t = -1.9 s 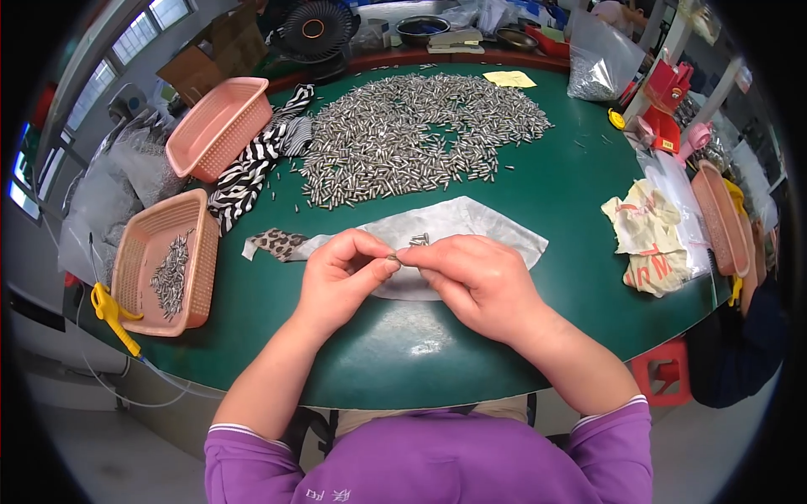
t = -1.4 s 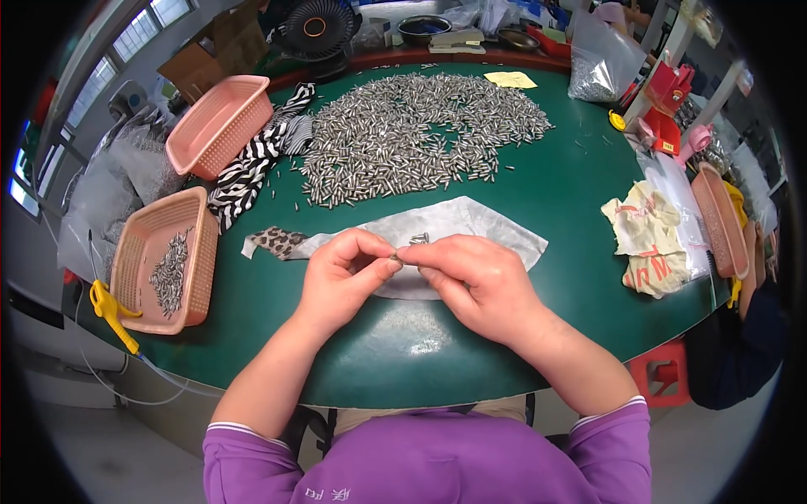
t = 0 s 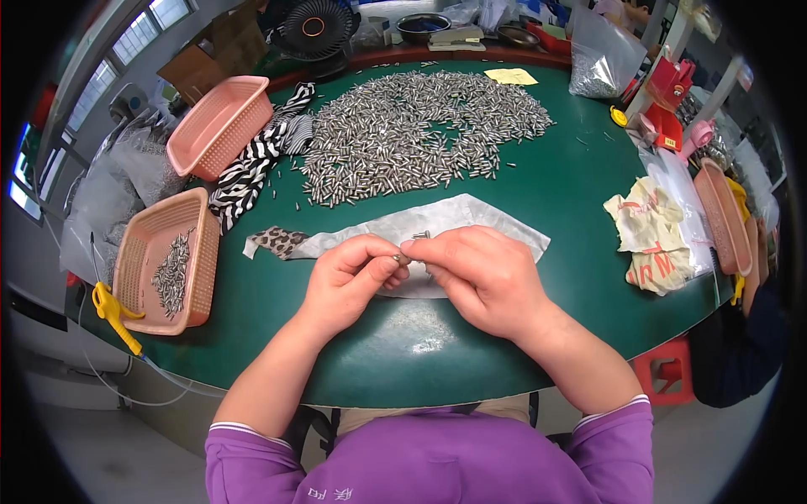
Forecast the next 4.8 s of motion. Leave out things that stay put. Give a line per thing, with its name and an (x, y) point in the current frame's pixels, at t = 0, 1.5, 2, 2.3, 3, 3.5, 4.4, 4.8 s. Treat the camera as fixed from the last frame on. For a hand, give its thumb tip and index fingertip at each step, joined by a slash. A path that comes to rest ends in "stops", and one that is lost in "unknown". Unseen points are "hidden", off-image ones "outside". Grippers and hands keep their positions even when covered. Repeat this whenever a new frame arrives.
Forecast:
yellow utility knife: hidden (440, 251) hidden hidden hidden hidden (468, 228) (456, 240)
left hand: (391, 259)/(401, 259) (394, 259)/(397, 261) (393, 259)/(396, 262) (391, 258)/(397, 261) (391, 258)/(397, 260) (395, 263)/(402, 266) (400, 272)/(415, 277) (255, 210)/(275, 212)
right hand: (437, 263)/(415, 247) (434, 276)/(410, 253) (433, 266)/(411, 253) (435, 271)/(408, 252) (431, 268)/(410, 252) (438, 260)/(417, 243) (455, 235)/(455, 207) (447, 248)/(449, 235)

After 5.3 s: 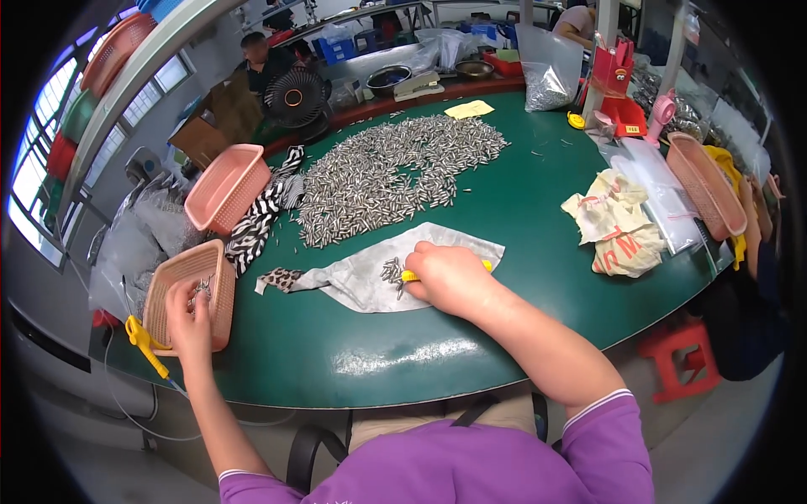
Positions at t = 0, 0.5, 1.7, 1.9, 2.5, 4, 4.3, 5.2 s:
yellow utility knife: (414, 275) (421, 244) (386, 273) (386, 275) (384, 274) hidden hidden hidden
left hand: (199, 294)/(193, 283) (384, 268)/(389, 253) (376, 278)/(375, 271) (377, 279)/(376, 275) (377, 276)/(375, 273) (378, 277)/(377, 271) (375, 275)/(374, 270) (371, 270)/(381, 274)
right hand: (412, 288)/(415, 274) (412, 255)/(403, 235) (398, 281)/(377, 264) (400, 280)/(379, 262) (395, 278)/(379, 264) (399, 266)/(384, 254) (401, 275)/(380, 261) (395, 274)/(383, 261)

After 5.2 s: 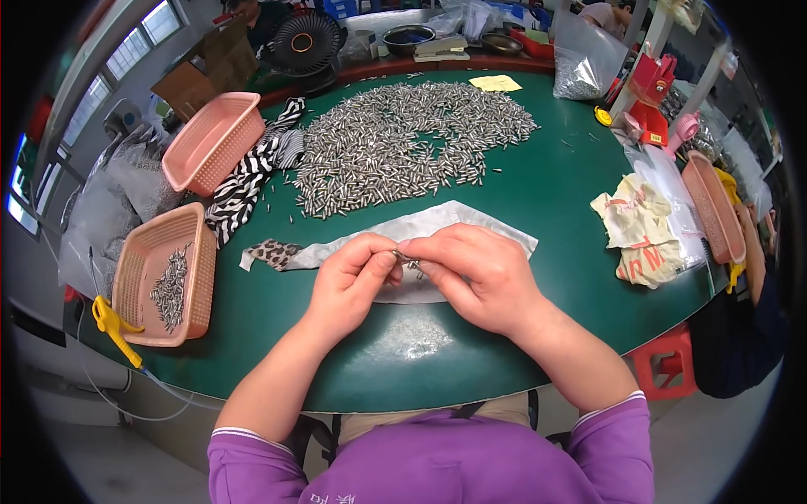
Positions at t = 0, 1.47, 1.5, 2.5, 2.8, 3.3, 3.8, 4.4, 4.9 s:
yellow utility knife: hidden hidden hidden hidden hidden hidden hidden (441, 232) (439, 250)
small silver metal piece: (396, 253) (396, 253) (395, 254) (395, 257) (394, 254) (396, 257) (397, 256) (406, 270) hidden
left hand: (390, 255)/(400, 260) (392, 259)/(396, 258) (390, 259)/(393, 256) (394, 265)/(394, 257) (389, 259)/(394, 256) (393, 259)/(400, 264) (389, 257)/(399, 262) (403, 270)/(411, 279) (360, 229)/(359, 229)
right hand: (425, 264)/(412, 249) (431, 257)/(414, 239) (429, 260)/(413, 242) (428, 263)/(410, 245) (430, 267)/(408, 247) (428, 272)/(405, 250) (427, 267)/(409, 247) (437, 248)/(432, 220) (443, 258)/(430, 244)

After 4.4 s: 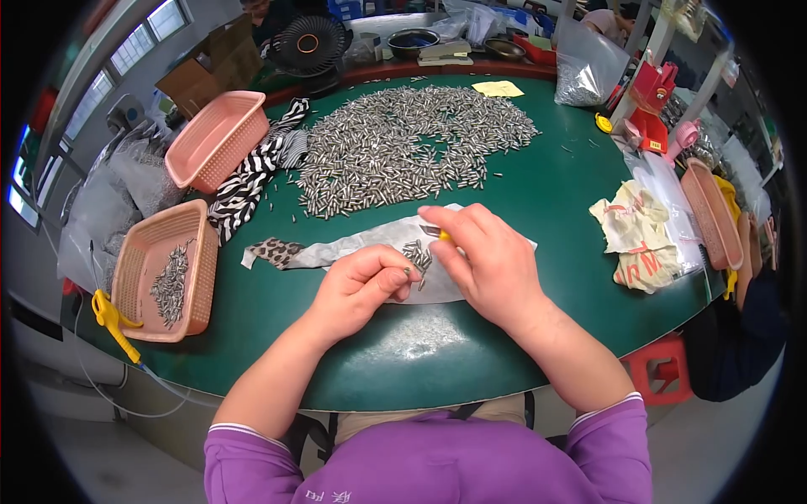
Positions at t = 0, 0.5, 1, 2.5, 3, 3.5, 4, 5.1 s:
yellow utility knife: (443, 234) (440, 252) (442, 237) (484, 316) (471, 355) (451, 356) hidden hidden
left hand: (404, 271)/(412, 280) (362, 229)/(361, 229) (164, 257)/(157, 253) (395, 352)/(379, 313) (438, 352)/(440, 333) (421, 347)/(421, 337) (422, 338)/(415, 329) (419, 339)/(416, 334)
right hand: (438, 250)/(433, 222) (444, 260)/(431, 246) (439, 248)/(442, 236) (494, 319)/(482, 307) (463, 356)/(453, 344) (447, 359)/(439, 341) (451, 338)/(446, 322) (449, 347)/(440, 333)

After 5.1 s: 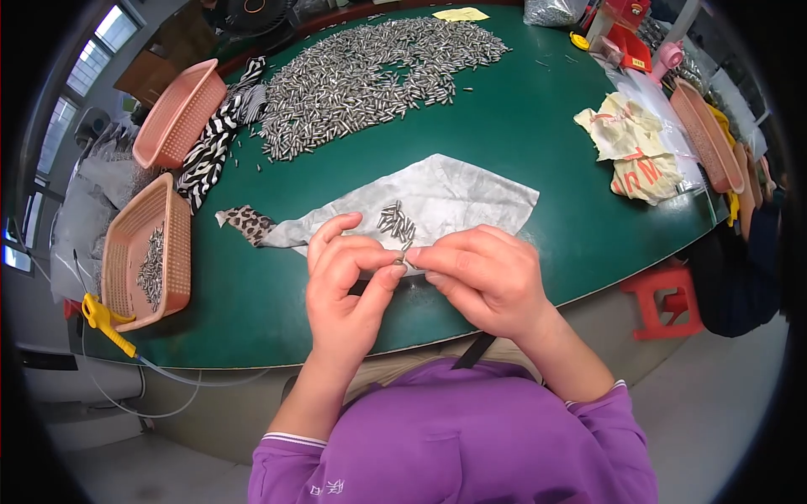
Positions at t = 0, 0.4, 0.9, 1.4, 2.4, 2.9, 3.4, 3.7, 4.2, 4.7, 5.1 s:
small silver metal piece: (400, 261) (400, 261) (406, 263) (411, 267) (406, 265) (423, 279) (404, 263) stops
left hand: (400, 266)/(394, 260) (401, 265)/(394, 258) (406, 270)/(400, 264) (406, 272)/(403, 265) (404, 271)/(397, 264) (420, 283)/(414, 277) (405, 267)/(402, 261) stops
right hand: (434, 271)/(419, 253) (432, 270)/(418, 253) (436, 263)/(422, 244) (434, 268)/(417, 252) (436, 269)/(422, 250) (445, 250)/(428, 230) (440, 265)/(424, 244) (430, 276)/(420, 257) (438, 265)/(420, 246) stops

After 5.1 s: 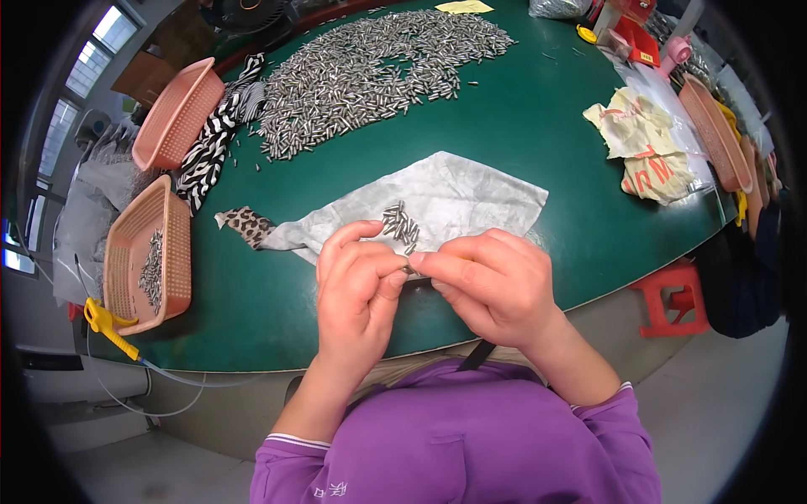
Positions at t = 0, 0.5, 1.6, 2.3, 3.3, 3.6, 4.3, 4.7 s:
yellow utility knife: hidden hidden hidden hidden hidden hidden (437, 241) (454, 256)
small silver metal piece: (407, 268) (412, 270) (409, 271) (407, 273) (423, 284) (401, 275) (407, 278) (379, 265)
left hand: (408, 270)/(404, 266) (416, 274)/(411, 269) (413, 271)/(402, 268) (412, 275)/(402, 269) (420, 284)/(414, 279) (408, 280)/(395, 272) (412, 284)/(402, 275) (390, 269)/(388, 264)
right hand: (439, 275)/(423, 256) (444, 267)/(429, 243) (436, 280)/(424, 262) (436, 281)/(421, 266) (450, 253)/(434, 233) (441, 278)/(427, 252) (449, 257)/(434, 230) (441, 261)/(450, 249)

